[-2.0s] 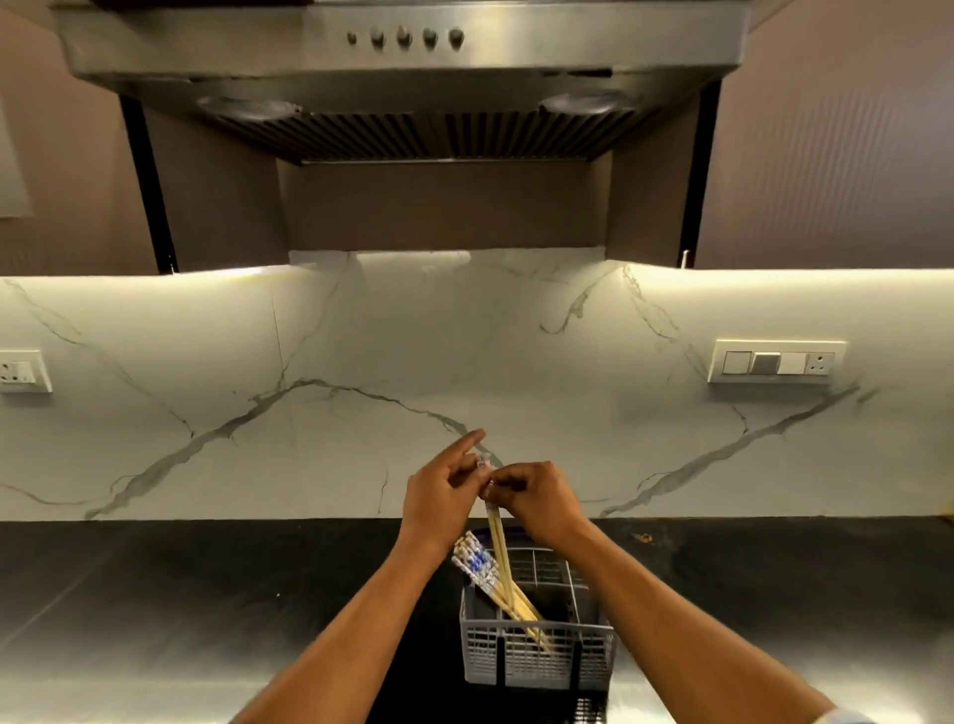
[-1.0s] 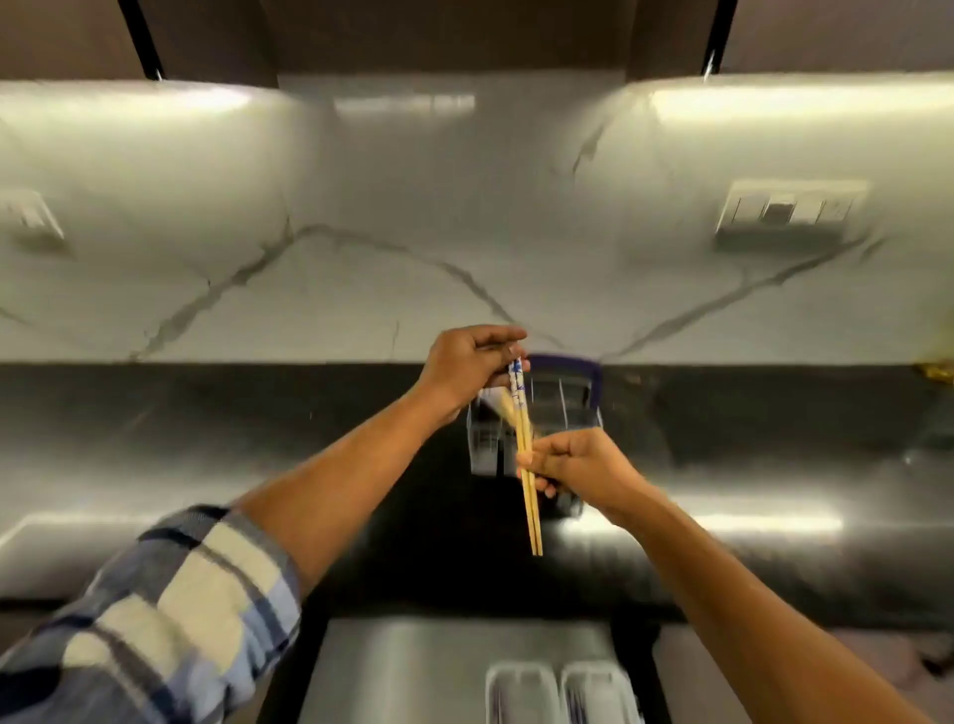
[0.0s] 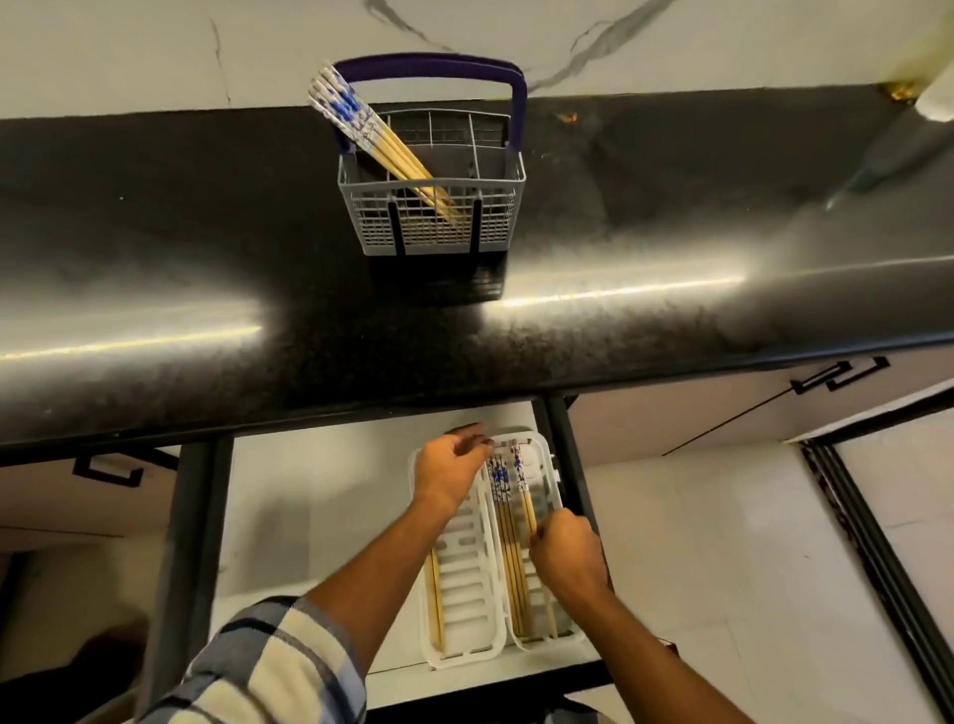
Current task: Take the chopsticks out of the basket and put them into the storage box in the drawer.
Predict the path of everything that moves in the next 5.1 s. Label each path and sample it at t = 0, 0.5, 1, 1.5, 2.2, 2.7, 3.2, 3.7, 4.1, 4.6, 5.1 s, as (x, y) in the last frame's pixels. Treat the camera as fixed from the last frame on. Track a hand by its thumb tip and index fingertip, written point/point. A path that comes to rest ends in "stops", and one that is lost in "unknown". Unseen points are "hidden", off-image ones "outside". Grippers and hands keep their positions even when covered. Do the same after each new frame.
pair of wooden chopsticks with blue-white tops: hidden hidden hidden hidden hidden hidden hidden (364, 71) outside outside (525, 384)
left hand: (489, 445)/(481, 432) (464, 436)/(458, 425) (462, 438)/(457, 425) (460, 422)/(458, 423) (352, 170)/(369, 176) (323, 105)/(329, 109) (323, 106)/(324, 111) outside outside outside (506, 282)/(511, 256)
right hand: (533, 532)/(535, 542) (522, 537)/(522, 535) (517, 535)/(522, 528) (534, 521)/(535, 522) (522, 240)/(514, 260) (356, 116)/(354, 130) (345, 117)/(349, 137) (347, 8)/(336, 14) outside outside (535, 420)/(531, 431)

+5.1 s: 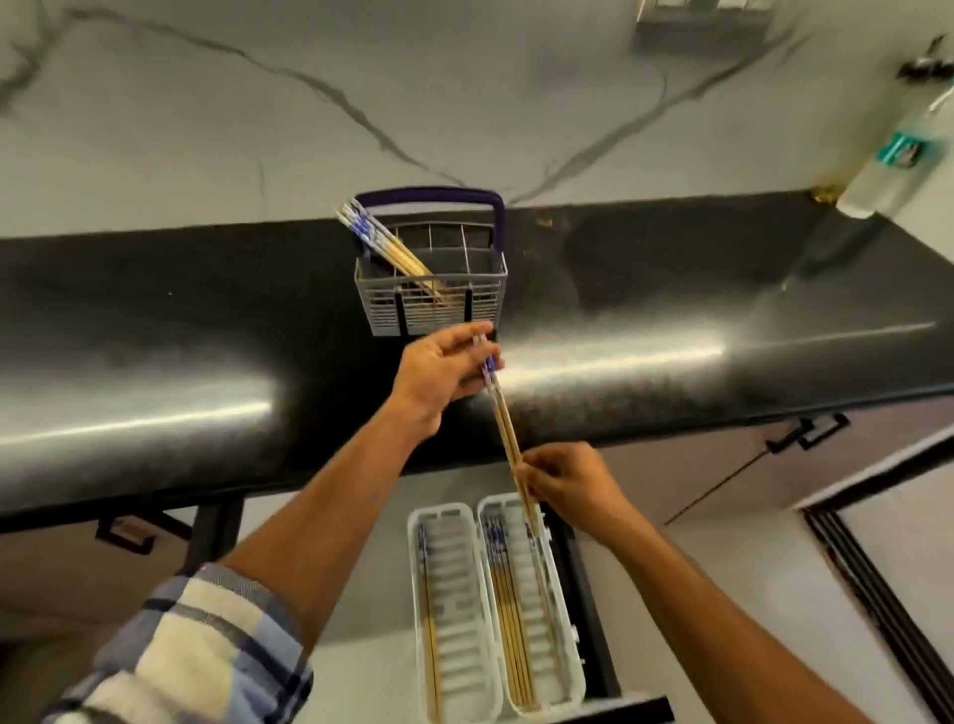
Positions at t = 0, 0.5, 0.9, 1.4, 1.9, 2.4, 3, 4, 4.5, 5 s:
pair of wooden chopsticks with blue-white tops: (508, 436) (520, 571) (522, 593) (517, 601) (518, 599) (517, 597) hidden hidden hidden hidden
left hand: (488, 350)/(492, 330) (500, 493)/(499, 476) (436, 480)/(442, 479) (423, 476)/(432, 478) (418, 479)/(428, 479) (415, 489)/(423, 489) (408, 492)/(417, 491) (397, 486)/(407, 484) (389, 485)/(403, 485) (385, 492)/(397, 491)
right hand: (519, 470)/(516, 480) (519, 575)/(518, 587) (526, 591)/(525, 592) (519, 608)/(519, 606) (515, 598)/(516, 598) (517, 589)/(518, 588) (506, 601)/(523, 565) (537, 583)/(532, 583) (535, 611)/(528, 595) (521, 607)/(519, 603)

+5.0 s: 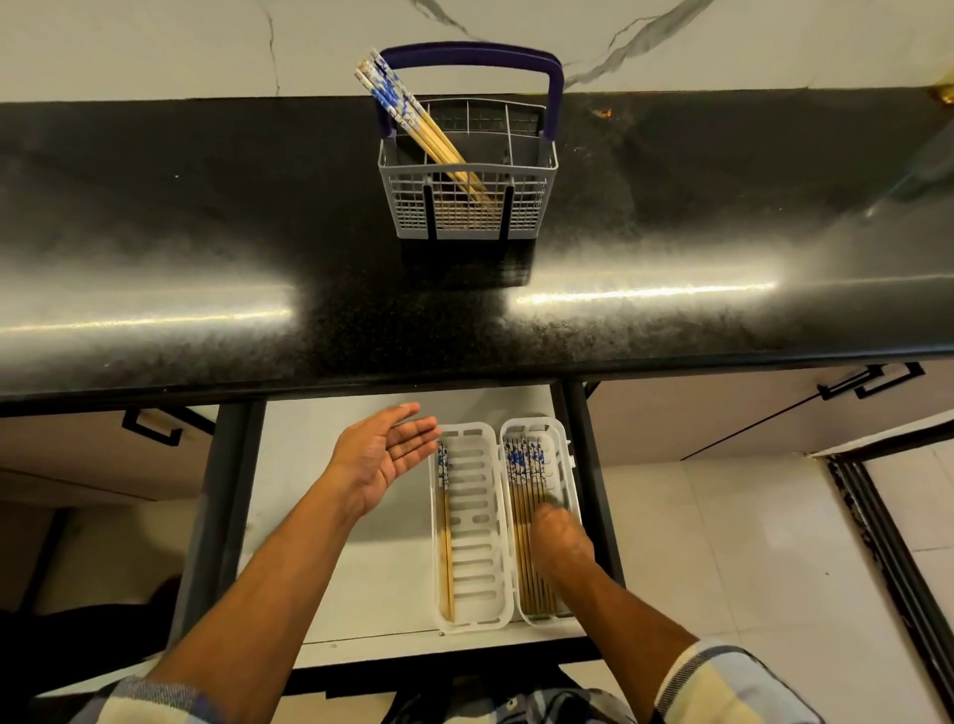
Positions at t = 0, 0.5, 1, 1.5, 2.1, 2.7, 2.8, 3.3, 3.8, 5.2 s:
pair of wooden chopsticks with blue-white tops: hidden hidden hidden hidden hidden hidden (418, 100) outside (467, 173) (458, 536)
left hand: (407, 409)/(420, 408) (409, 407)/(421, 406) (407, 409)/(418, 409) (386, 313)/(403, 315) (337, 136)/(350, 144) (295, 135)/(315, 140) (283, 113)/(303, 117) outside outside (390, 413)/(394, 409)
right hand: (538, 529)/(536, 525) (533, 516)/(536, 493) (523, 524)/(533, 494) (532, 372)/(524, 368) (396, 118)/(413, 121) (404, 111)/(412, 121) (405, 86)/(410, 92) outside (459, 94)/(464, 108) (457, 529)/(451, 529)

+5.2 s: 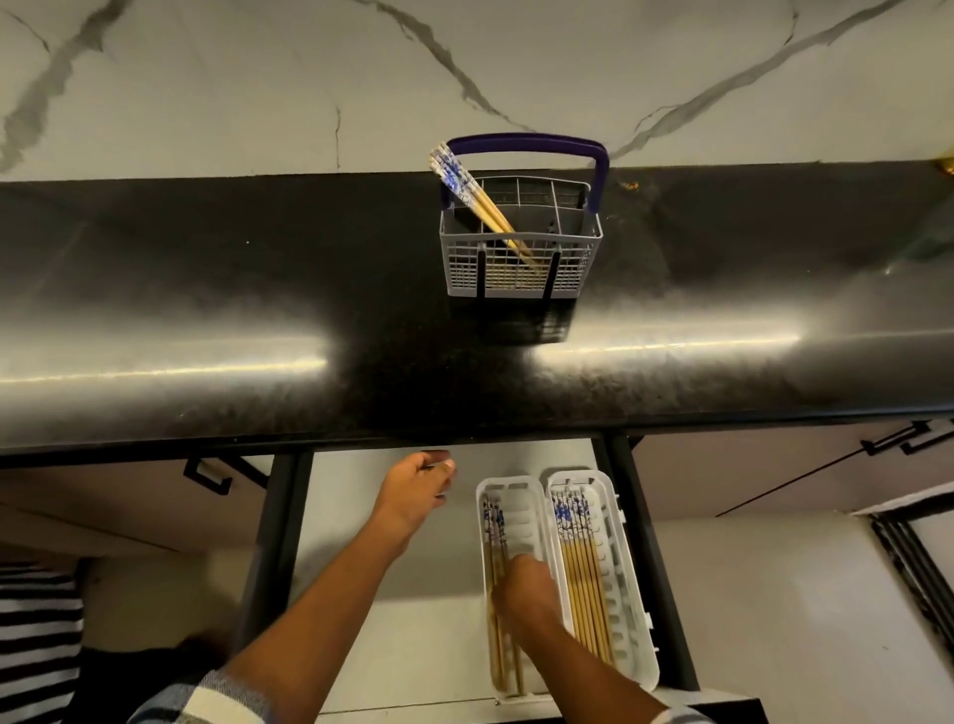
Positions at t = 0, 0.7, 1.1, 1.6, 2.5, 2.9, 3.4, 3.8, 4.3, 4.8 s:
pair of wooden chopsticks with blue-white tops: hidden hidden hidden hidden hidden hidden (486, 134) (532, 100) (561, 354) (513, 557)
left hand: (446, 465)/(449, 460) (433, 461)/(438, 455) (429, 451)/(432, 444) (405, 290)/(405, 282) (435, 186)/(426, 184) (444, 170)/(443, 179) (452, 90)/(441, 74) outside (549, 268)/(552, 250) (499, 476)/(499, 468)
right hand: (507, 586)/(500, 586) (511, 569)/(508, 561) (512, 566)/(505, 567) (598, 375)/(592, 390) (474, 206)/(482, 206) (461, 191)/(472, 195) (469, 101)/(470, 106) (524, 43)/(519, 50) (562, 365)/(556, 377) (508, 548)/(505, 561)

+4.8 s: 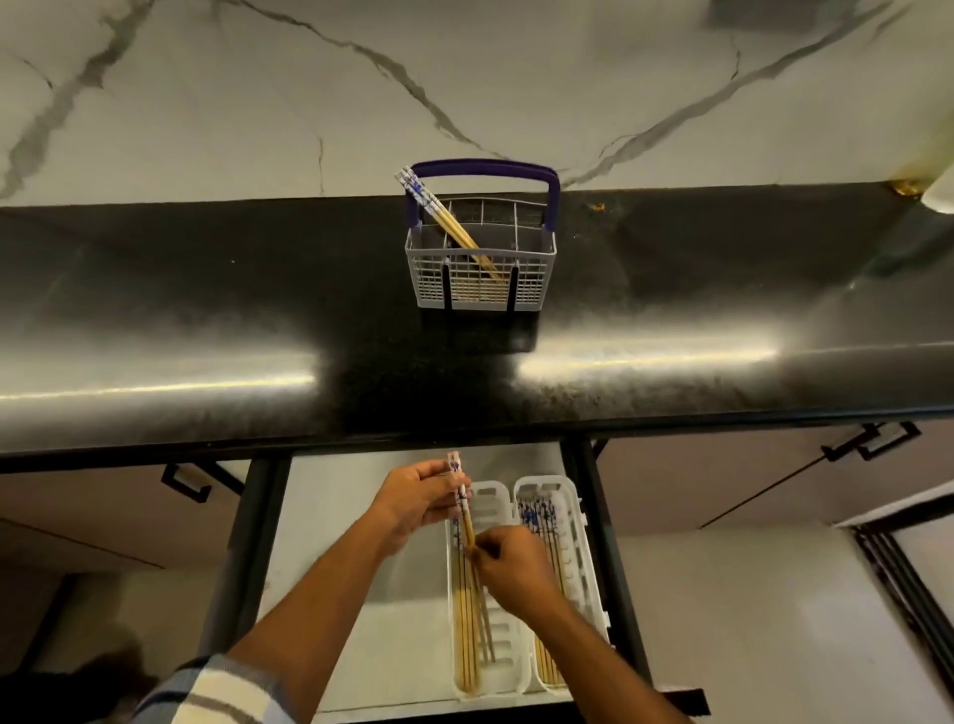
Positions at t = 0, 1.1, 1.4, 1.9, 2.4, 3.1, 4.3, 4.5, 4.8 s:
pair of wooden chopsticks with blue-white tops: (473, 555) (478, 589) (479, 586) (478, 588) hidden hidden hidden hidden hidden
pair of wooden chopsticks with blue-white tops: hidden hidden hidden hidden hidden hidden (460, 244) (471, 347) (469, 486)
left hand: (459, 477)/(462, 470) (384, 482)/(394, 480) (380, 486)/(391, 485) (378, 488)/(386, 486) (427, 416)/(440, 431) (399, 300)/(410, 309) (452, 186)/(465, 157) (459, 293)/(467, 277) (458, 428)/(464, 418)
right hand: (469, 547)/(466, 560) (483, 571)/(487, 565) (482, 569)/(483, 562) (480, 566)/(482, 560) (442, 434)/(447, 452) (436, 209)/(443, 218) (448, 225)/(450, 236) (460, 346)/(458, 351) (475, 516)/(468, 523)

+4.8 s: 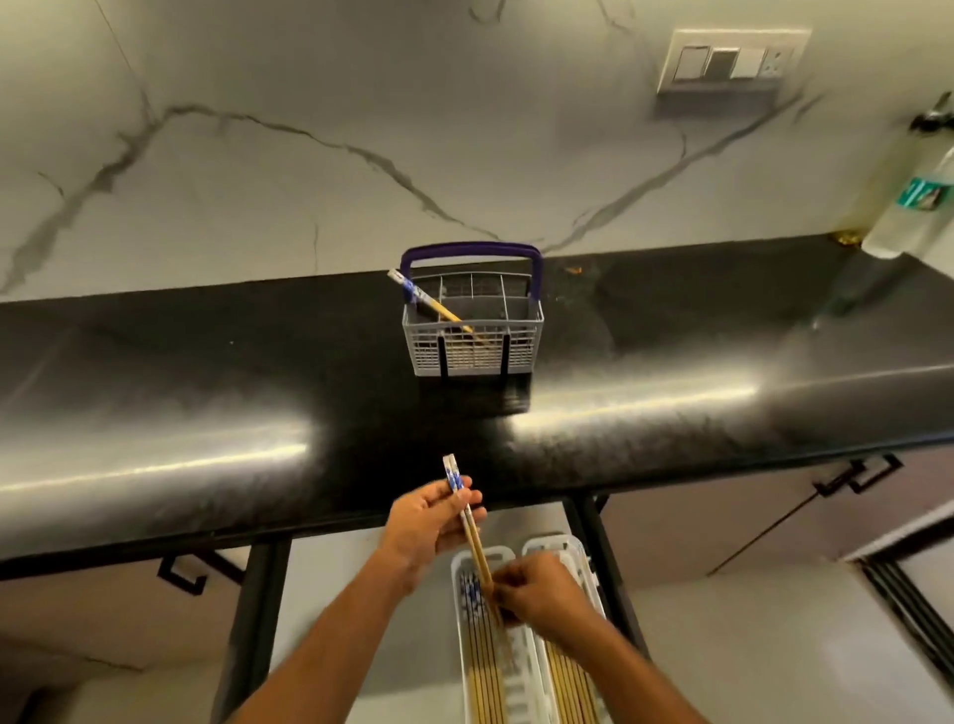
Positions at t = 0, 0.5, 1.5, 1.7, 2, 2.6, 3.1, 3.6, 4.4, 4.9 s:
pair of wooden chopsticks with blue-white tops: (480, 558) (507, 649) (499, 658) (500, 661) (503, 663) hidden hidden hidden hidden hidden
pair of wooden chopsticks with blue-white tops: (441, 309) (441, 309) (441, 309) (441, 309) (441, 309) (441, 309) (438, 307) (444, 302) (502, 498) (502, 654)
left hand: (464, 498)/(469, 487) (445, 545)/(448, 550) (419, 568)/(423, 571) (421, 569)/(424, 573) (422, 575)/(426, 578) (435, 480)/(446, 479) (341, 373)/(355, 370) (311, 402)/(329, 402) (499, 526)/(509, 517) (503, 671)/(508, 684)
right hand: (487, 588)/(481, 597) (520, 676)/(518, 677) (501, 670)/(505, 660) (507, 664)/(511, 656) (557, 619)/(553, 632) (528, 469)/(520, 486) (417, 292)/(422, 290) (427, 283)/(433, 292) (487, 454)/(490, 461) (570, 582)/(562, 592)

